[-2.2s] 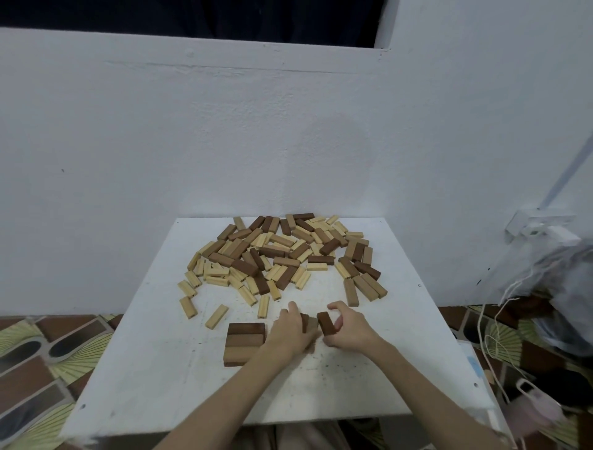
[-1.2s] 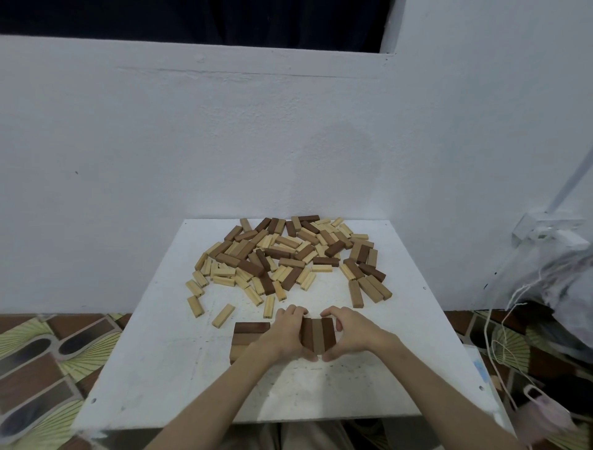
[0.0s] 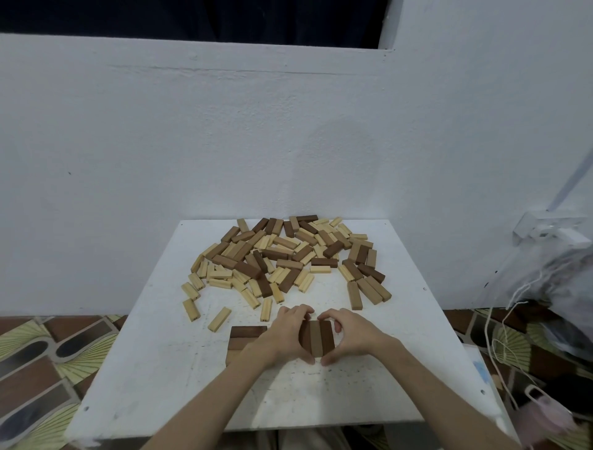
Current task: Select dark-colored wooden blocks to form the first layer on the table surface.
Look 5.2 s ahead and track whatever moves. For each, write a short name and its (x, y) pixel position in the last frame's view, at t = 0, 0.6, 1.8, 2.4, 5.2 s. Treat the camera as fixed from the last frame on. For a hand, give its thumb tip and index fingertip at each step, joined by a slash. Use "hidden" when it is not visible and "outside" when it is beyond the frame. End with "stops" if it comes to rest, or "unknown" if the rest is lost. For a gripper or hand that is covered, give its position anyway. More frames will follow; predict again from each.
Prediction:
dark brown wooden block: (327, 337) (327, 331) (261, 334) (259, 339) hidden
light brown wooden block: (316, 339) (316, 333) (248, 337) (246, 342) hidden
dark brown wooden block: (306, 337) (306, 330) (236, 335) (235, 339) hidden
left hand: (318, 359)/(315, 309) (320, 354)/(312, 301) (249, 353)/(249, 301) (248, 360)/(248, 306) unknown
right hand: (317, 359)/(316, 315) (317, 353)/(317, 315) (245, 358)/(252, 316) (243, 362)/(251, 320) unknown

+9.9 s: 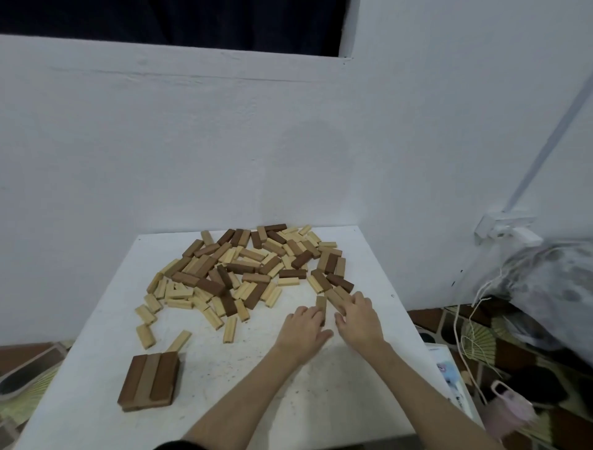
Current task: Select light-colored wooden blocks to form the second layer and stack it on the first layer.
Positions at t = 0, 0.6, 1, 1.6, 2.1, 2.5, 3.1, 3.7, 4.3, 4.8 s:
light brown wooden block: (321, 309) (276, 334) (288, 346) (295, 344) (263, 353) (257, 354) (262, 351) stops
light brown wooden block: (335, 301) (302, 331) (302, 331) (301, 333) (267, 341) (260, 340) stops
light brown wooden block: (345, 295) (348, 298) (325, 308) (302, 323) (267, 330) (259, 330) stops
left hand: (331, 326)/(320, 315) (264, 339)/(271, 318) (271, 347)/(292, 309) (283, 347)/(290, 311) (257, 363)/(257, 315) (248, 358)/(242, 317) (257, 356)/(242, 325) (251, 358)/(238, 326) (252, 352)/(239, 320) (254, 351)/(239, 322)
right hand: (337, 307)/(339, 298) (315, 309)/(319, 294) (341, 315)/(329, 290) (297, 355)/(306, 303) (267, 366)/(269, 308) (260, 352)/(277, 306) (276, 348)/(280, 313) (277, 348)/(284, 317) (282, 338)/(284, 313) (277, 345)/(285, 318)

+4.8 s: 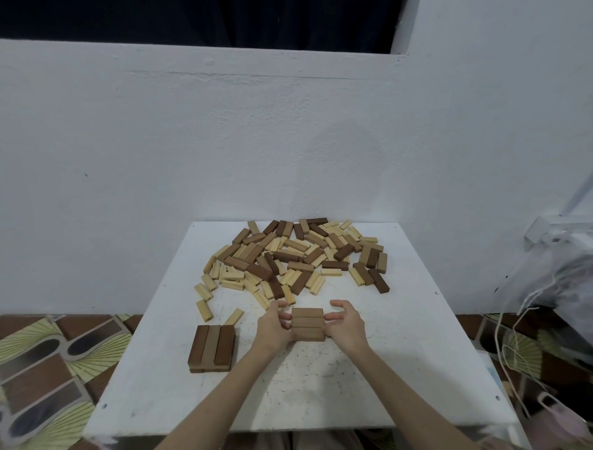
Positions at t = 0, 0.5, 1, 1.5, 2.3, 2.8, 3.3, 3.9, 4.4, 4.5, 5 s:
light brown wooden block: (308, 334) (308, 333) (309, 334) (308, 322) (241, 323) (215, 346) (213, 351) stops
light brown wooden block: (308, 322) (308, 322) (308, 323) (307, 311) (241, 311) (216, 331) (215, 336) stops
light brown wooden block: (308, 313) (308, 312) (308, 313) (307, 300) (242, 299) (218, 320) (217, 325) (214, 327) stops
left hand: (301, 332)/(287, 305) (297, 330)/(285, 306) (297, 329)/(285, 309) (296, 319)/(284, 298) (225, 323)/(217, 296) (196, 345)/(191, 316) (195, 352)/(190, 321) (193, 353)/(189, 322) (182, 307)/(181, 319) (178, 301)/(182, 324) (186, 287)/(189, 319)
right hand: (322, 330)/(330, 305) (325, 328)/(330, 305) (327, 328)/(330, 308) (327, 317)/(331, 295) (258, 318)/(268, 294) (236, 336)/(243, 312) (232, 341)/(240, 317) (229, 344)/(238, 318) (239, 310)/(249, 305) (240, 301)/(248, 309) (236, 281)/(243, 307)

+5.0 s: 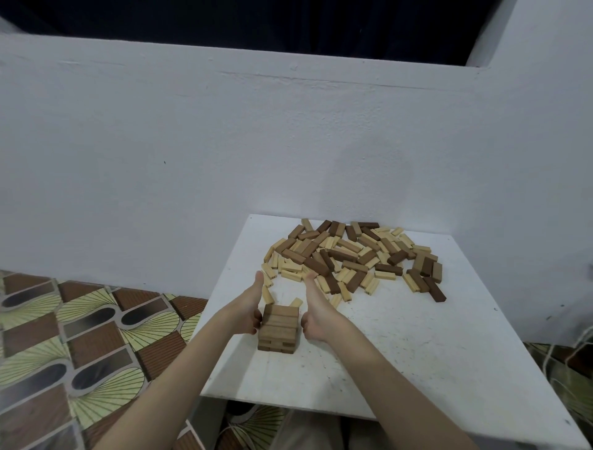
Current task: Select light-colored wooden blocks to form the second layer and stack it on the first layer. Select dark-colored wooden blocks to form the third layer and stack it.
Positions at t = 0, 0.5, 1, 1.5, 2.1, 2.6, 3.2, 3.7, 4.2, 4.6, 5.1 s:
dark brown wooden block: (389, 269) (389, 269) (389, 269) (389, 269) (389, 269) (389, 269) (389, 269) (389, 269) (394, 268) (401, 279) (400, 275)
dark brown wooden block: (419, 280) (419, 280) (419, 280) (419, 280) (419, 280) (419, 280) (419, 280) (419, 280) (418, 278) (421, 281) (429, 290)
left hand: (263, 270)/(257, 301) (272, 270)/(268, 296) (268, 276)/(268, 312) (269, 351)/(272, 283) (270, 349)/(277, 286) (271, 350)/(278, 284) (330, 292)/(326, 278) (364, 296)/(365, 291) (393, 274)/(390, 261) (402, 277)/(395, 265) (404, 270)/(396, 263)
right hand: (310, 269)/(308, 296) (300, 263)/(295, 302) (303, 277)/(266, 320) (285, 341)/(296, 269) (283, 353)/(284, 276) (282, 353)/(285, 275) (359, 329)/(357, 278) (404, 311)/(400, 299) (427, 289)/(424, 275) (429, 305)/(427, 299) (434, 293)/(438, 280)

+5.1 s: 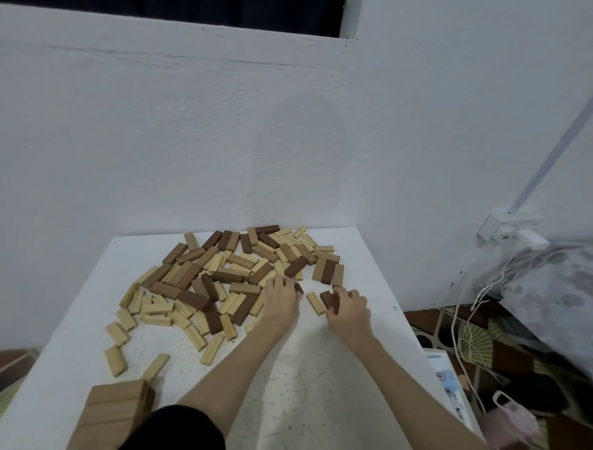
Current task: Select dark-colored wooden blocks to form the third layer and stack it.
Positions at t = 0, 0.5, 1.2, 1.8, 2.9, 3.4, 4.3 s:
dark brown wooden block: (297, 289) (270, 307) (255, 334) (240, 358) (247, 361) stops
dark brown wooden block: (329, 301) (328, 317) (262, 360) (262, 361) (261, 361) stops
dark brown wooden block: hidden (346, 341) (290, 388) (296, 356) (274, 358) stops
left hand: (298, 285)/(291, 275) (274, 307)/(276, 293) (253, 370)/(243, 329) (266, 368)/(248, 329) (256, 386)/(247, 332) (257, 388)/(244, 329) (257, 388)/(250, 322)
right hand: (333, 305)/(338, 287) (327, 325)/(339, 317) (259, 350)/(271, 373) (291, 333)/(292, 320) (273, 357)/(281, 338) (261, 355)/(277, 325) (261, 387)/(262, 330)

